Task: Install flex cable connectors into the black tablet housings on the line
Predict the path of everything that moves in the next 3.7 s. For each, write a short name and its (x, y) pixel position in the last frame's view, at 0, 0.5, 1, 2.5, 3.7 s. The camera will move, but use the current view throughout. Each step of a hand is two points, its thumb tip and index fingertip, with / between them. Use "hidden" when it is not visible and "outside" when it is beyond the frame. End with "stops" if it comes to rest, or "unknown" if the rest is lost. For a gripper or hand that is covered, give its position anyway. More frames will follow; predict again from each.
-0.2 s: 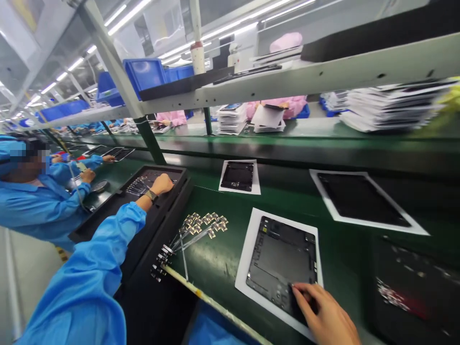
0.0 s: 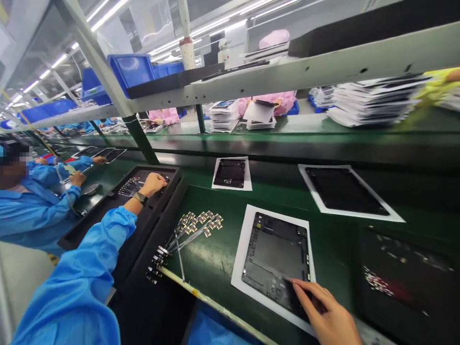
flex cable with connector board: hidden hidden (228, 167) (299, 269) (295, 274)
right hand: (293, 284)/(288, 283) (296, 283)/(291, 284) (295, 287)/(290, 289) (298, 307)/(296, 313) (292, 308)/(294, 312)

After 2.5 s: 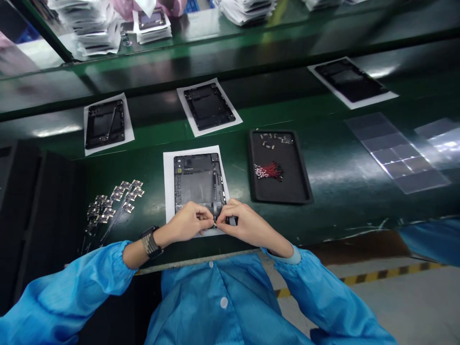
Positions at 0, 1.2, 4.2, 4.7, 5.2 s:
flex cable with connector board: hidden hidden hidden outside (53, 155)
left hand: (215, 223)/(213, 228) (214, 224)/(214, 229) outside (10, 194)/(6, 205) (80, 174)/(74, 166)

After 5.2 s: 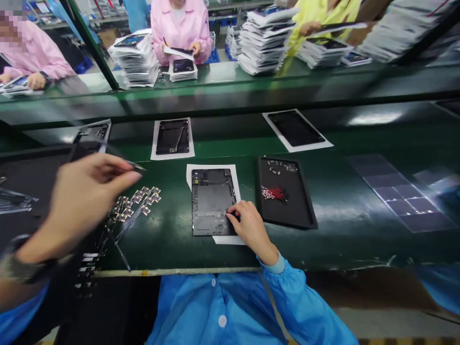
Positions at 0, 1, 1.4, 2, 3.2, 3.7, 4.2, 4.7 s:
black tablet housing on white sheet: (213, 201) (213, 201) (213, 201) (213, 201) (216, 203) (209, 147) (194, 130) (160, 137)
flex cable with connector board: (119, 155) (226, 195) (226, 195) (228, 197) (167, 135) stops
left hand: (132, 171)/(127, 165) (224, 217)/(224, 221) (222, 218)/(224, 222) (224, 220)/(225, 223) (206, 169)/(207, 168) (203, 117)/(200, 117) (188, 113)/(187, 113) (230, 133)/(222, 136)
right hand: (228, 212)/(227, 214) (226, 220)/(225, 224) (225, 221)/(226, 226) (225, 221)/(226, 224) (239, 206)/(236, 210) (239, 207)/(235, 213) unknown

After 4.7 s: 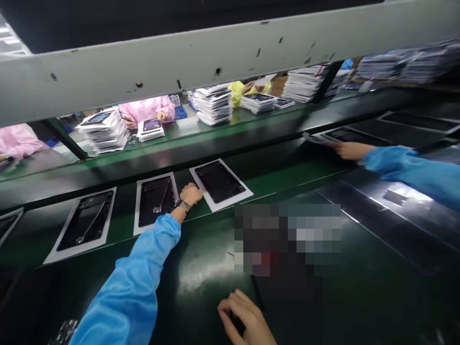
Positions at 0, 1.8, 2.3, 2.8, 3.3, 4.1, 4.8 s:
black tablet housing on white sheet: (219, 181) (194, 263) (185, 290) stops
left hand: (201, 188)/(195, 192) (171, 289)/(169, 285) outside/(100, 334) outside (189, 316)/(183, 301) (194, 307)/(190, 296) (195, 309)/(191, 296)
right hand: (225, 308)/(222, 319) (270, 260)/(268, 261) (264, 259)/(269, 259) unknown

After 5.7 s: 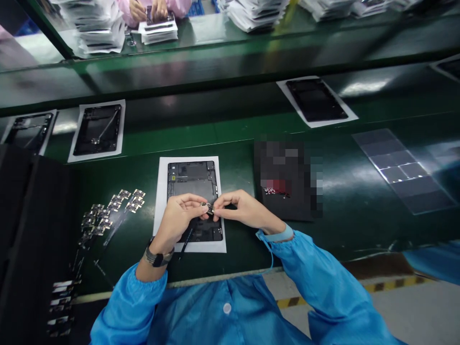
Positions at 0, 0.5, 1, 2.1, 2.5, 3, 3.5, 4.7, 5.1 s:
black tablet housing on white sheet: (193, 198) (193, 198) (193, 198) (193, 198) (193, 198) (193, 198) (193, 198) (157, 118) (148, 118)
flex cable with connector board: (191, 232) (192, 233) (182, 162) (214, 192) (212, 192) (212, 192) (153, 118) stops
left hand: (211, 207)/(208, 203) (211, 209)/(207, 204) (160, 183)/(154, 176) (208, 219)/(201, 214) (207, 218)/(201, 215) (212, 219)/(201, 214) (179, 196)/(178, 198) (157, 84)/(152, 90) (128, 179)/(128, 179)
right hand: (211, 213)/(214, 214) (213, 214)/(212, 213) (205, 215)/(206, 219) (208, 220)/(210, 226) (208, 219)/(211, 225) (207, 218)/(211, 223) (209, 208)/(201, 204) (268, 178)/(267, 183) (282, 166)/(281, 168)

